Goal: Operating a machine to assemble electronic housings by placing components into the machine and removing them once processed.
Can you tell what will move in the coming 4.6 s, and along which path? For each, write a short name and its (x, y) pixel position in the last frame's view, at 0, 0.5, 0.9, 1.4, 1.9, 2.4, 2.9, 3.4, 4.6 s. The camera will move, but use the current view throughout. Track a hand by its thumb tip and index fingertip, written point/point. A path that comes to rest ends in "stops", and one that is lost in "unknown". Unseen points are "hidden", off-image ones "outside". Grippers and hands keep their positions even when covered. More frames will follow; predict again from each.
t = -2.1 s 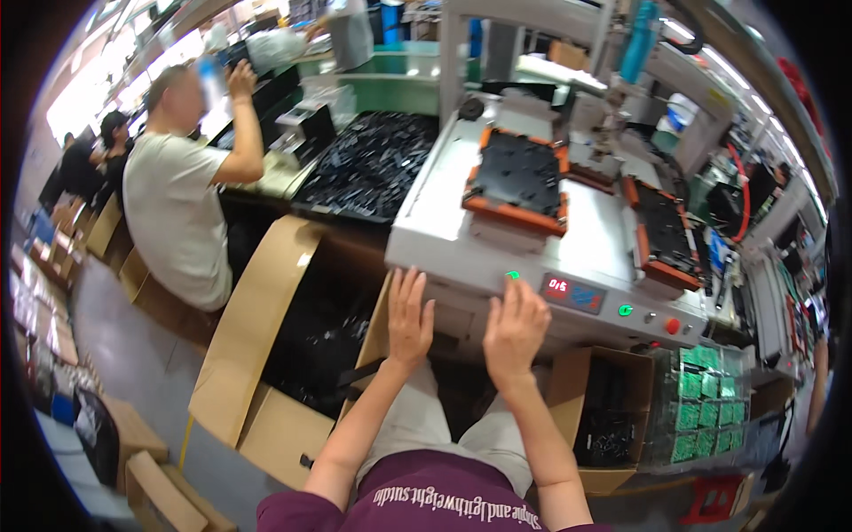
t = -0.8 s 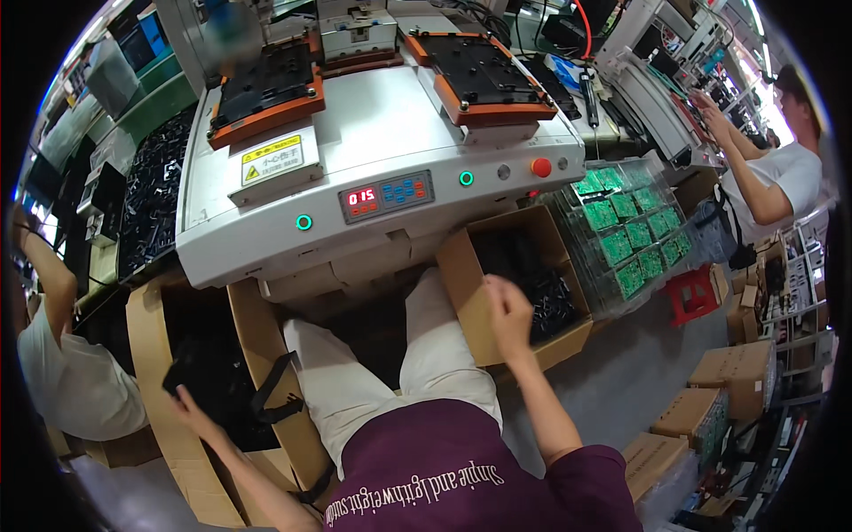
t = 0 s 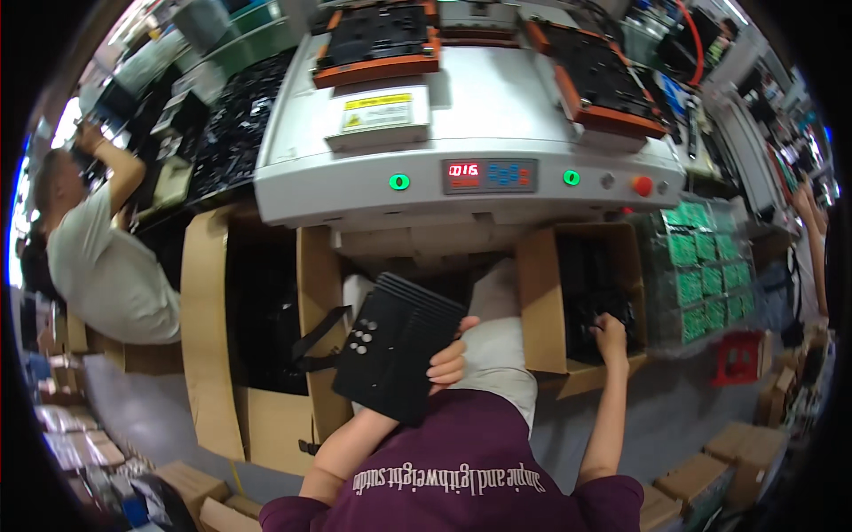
black ribbed plastic housing: (397, 346) (436, 370) (440, 381) (453, 390) (456, 332) (438, 326) (422, 342) (420, 345) (406, 340)
small dark plastic strip: (594, 329) (450, 336) (427, 346) (450, 354) (496, 319) (461, 320) (447, 338) (455, 339) hidden
flat black cover plate: hidden hidden hidden hidden hidden hidden hidden (604, 243) (428, 330)
left hand: (437, 327)/(475, 321) (473, 362)/(511, 377) (482, 373)/(515, 392) (500, 390)/(528, 414) (453, 349)/(471, 336) (416, 337)/(414, 311) (401, 350)/(401, 323) (401, 349)/(399, 324) (399, 353)/(382, 326)
right hand: (593, 328)/(600, 323) (472, 338)/(466, 327) (451, 346)/(440, 338) (464, 360)/(456, 349) (495, 319)/(490, 309) (584, 250)/(591, 248) (576, 255)/(583, 250) (600, 242)/(599, 228) (414, 347)/(454, 285)

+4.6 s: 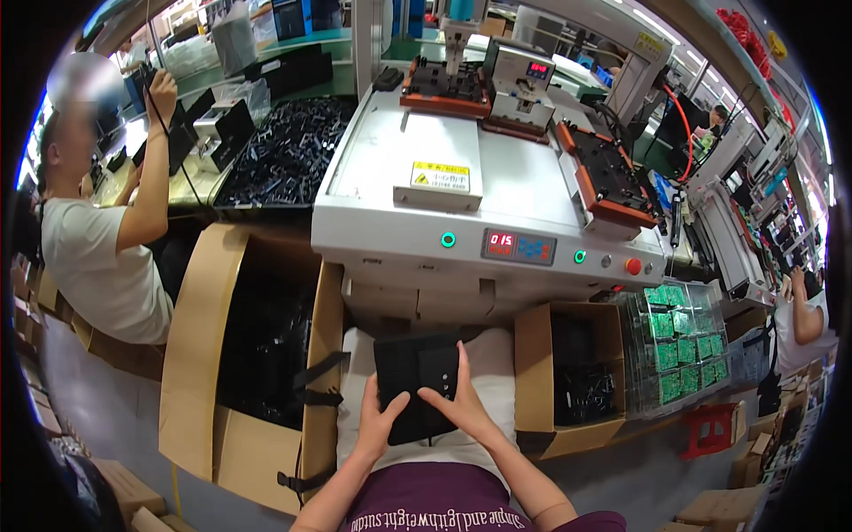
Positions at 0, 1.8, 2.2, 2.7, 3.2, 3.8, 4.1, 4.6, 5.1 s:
black ribbed plastic housing: (414, 386) (458, 359) (460, 341) (612, 193) (603, 167) stops
black ribbed plastic housing: (608, 170) (619, 152) (650, 202) (653, 191) (653, 191) (653, 191) (653, 191) (653, 191) hidden
left hand: (408, 396)/(392, 370) (450, 380)/(440, 355) (446, 357)/(445, 334) (612, 193)/(590, 183) (621, 216)/(620, 178) (612, 223)/(616, 179) (619, 232)/(638, 198) (578, 386)/(645, 370) (564, 506)/(618, 497)
right hand: (421, 392)/(464, 343) (653, 144)/(650, 149) (658, 200)/(660, 208) (653, 203)/(642, 180) (622, 170)/(624, 177) (641, 206)/(640, 205) (643, 228)/(648, 216) (577, 319)/(574, 307) (563, 319)/(559, 307)

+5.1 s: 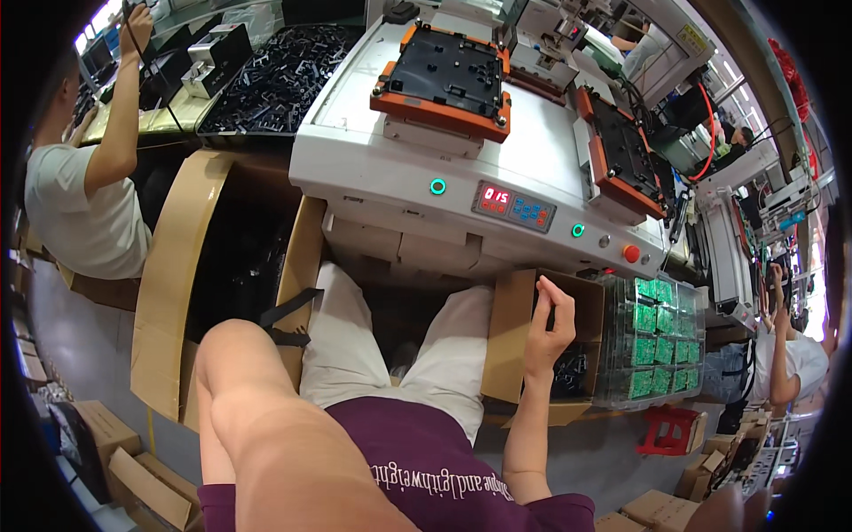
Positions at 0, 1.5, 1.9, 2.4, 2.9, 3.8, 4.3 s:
black ribbed plastic housing: (447, 72) (447, 72) (447, 72) (447, 72) (447, 72) (432, 72) (474, 75)
left hand: (515, 527)/outside outside outside unknown
right hand: (550, 293)/(549, 280) (559, 252)/(587, 231) (546, 264)/(575, 243) (515, 118)/(533, 99) (503, 111)/(516, 96) (483, 73)/(480, 92) (515, 87)/(517, 89)

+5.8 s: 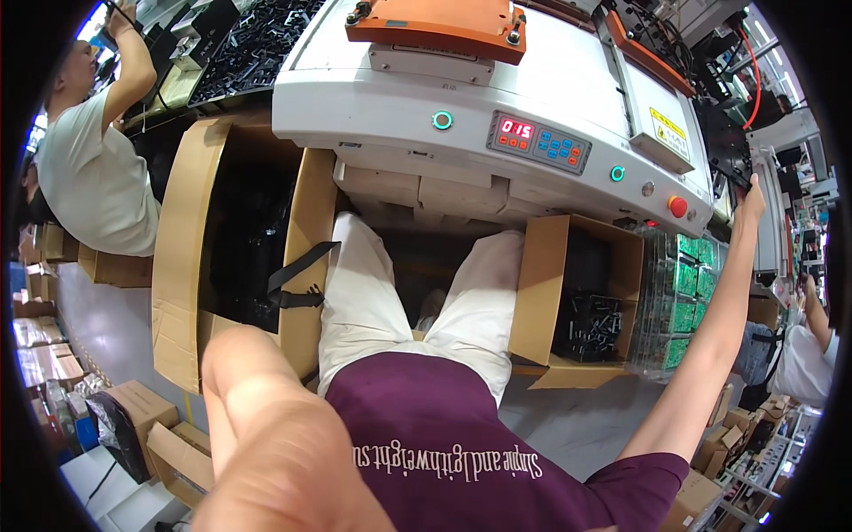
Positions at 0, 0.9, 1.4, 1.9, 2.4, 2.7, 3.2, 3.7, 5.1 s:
black ribbed plastic housing: hidden hidden hidden hidden hidden hidden (274, 269) (244, 237) (416, 313)
left hand: outside outside outside/(362, 521) (336, 217)/(386, 189) (242, 286)/(233, 277) (254, 267)/(243, 259) (254, 249)/(243, 238) (219, 235)/(213, 227) (452, 295)/(498, 325)
right hand: (754, 172)/(748, 172) (718, 159)/(714, 162) (719, 161)/(716, 162) (551, 17)/(556, 27) (712, 160)/(707, 153) (739, 229)/(740, 216) (622, 310)/(623, 298) (616, 307)/(617, 300) (593, 319)/(601, 312)

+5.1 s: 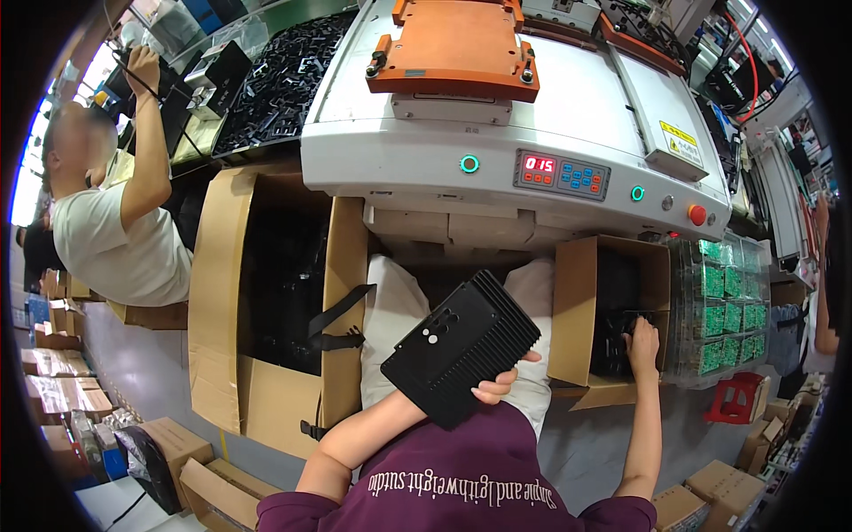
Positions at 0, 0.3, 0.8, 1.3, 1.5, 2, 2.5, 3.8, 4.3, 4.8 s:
black ribbed plastic housing: (459, 348) (465, 360) (480, 378) (485, 399) (490, 401) (507, 348) (496, 353) (473, 357) (518, 334) (525, 345)
small dark plastic strip: hidden (638, 333) (486, 349) (493, 371) (498, 373) (547, 343) (532, 348) (507, 363) (549, 343) (555, 355)
flat black cover plate: hidden hidden hidden hidden hidden hidden hidden hidden (619, 271) (595, 267)
left hand: (492, 328)/(538, 353) (493, 340)/(536, 378) (501, 356)/(519, 391) (499, 375)/(523, 412) (499, 381)/(521, 412) (466, 369)/(486, 367) (494, 382)/(493, 357) (461, 371)/(461, 354) (507, 343)/(505, 331) (511, 350)/(510, 340)
right hand: (627, 336)/(635, 328) (638, 335)/(642, 333) (510, 359)/(494, 340) (496, 375)/(490, 358) (503, 378)/(498, 367) (545, 349)/(544, 340) (531, 349)/(530, 345) (606, 271)/(613, 280) (616, 278)/(622, 281) (601, 275)/(612, 264)

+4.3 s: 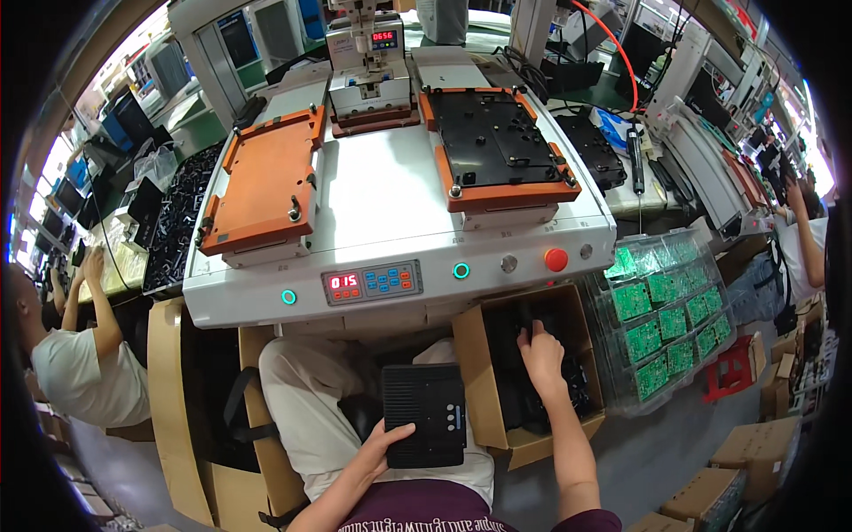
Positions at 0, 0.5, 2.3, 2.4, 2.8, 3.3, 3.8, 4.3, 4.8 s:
black ribbed plastic housing: (423, 415) (434, 423) (360, 442) (358, 439) (303, 123) (310, 156) (309, 159) (297, 159) (281, 166)
flat black cover plate: (526, 323) (504, 325) (370, 447) (366, 441) hidden hidden hidden hidden hidden
left hand: (411, 426)/(413, 414) (418, 431)/(422, 420) (338, 408)/(359, 406) (333, 403)/(359, 409) (316, 404)/(339, 390) (306, 402)/(329, 384) (308, 404)/(329, 386) (266, 359)/(255, 331) (222, 228)/(203, 202)
right hand: (523, 331)/(533, 331) (510, 331)/(522, 316) (393, 461)/(349, 456) (385, 458)/(344, 451) (302, 79)/(323, 71) (316, 132)/(345, 133) (311, 136)/(351, 143) (304, 137)/(329, 158) (310, 138)/(339, 149)

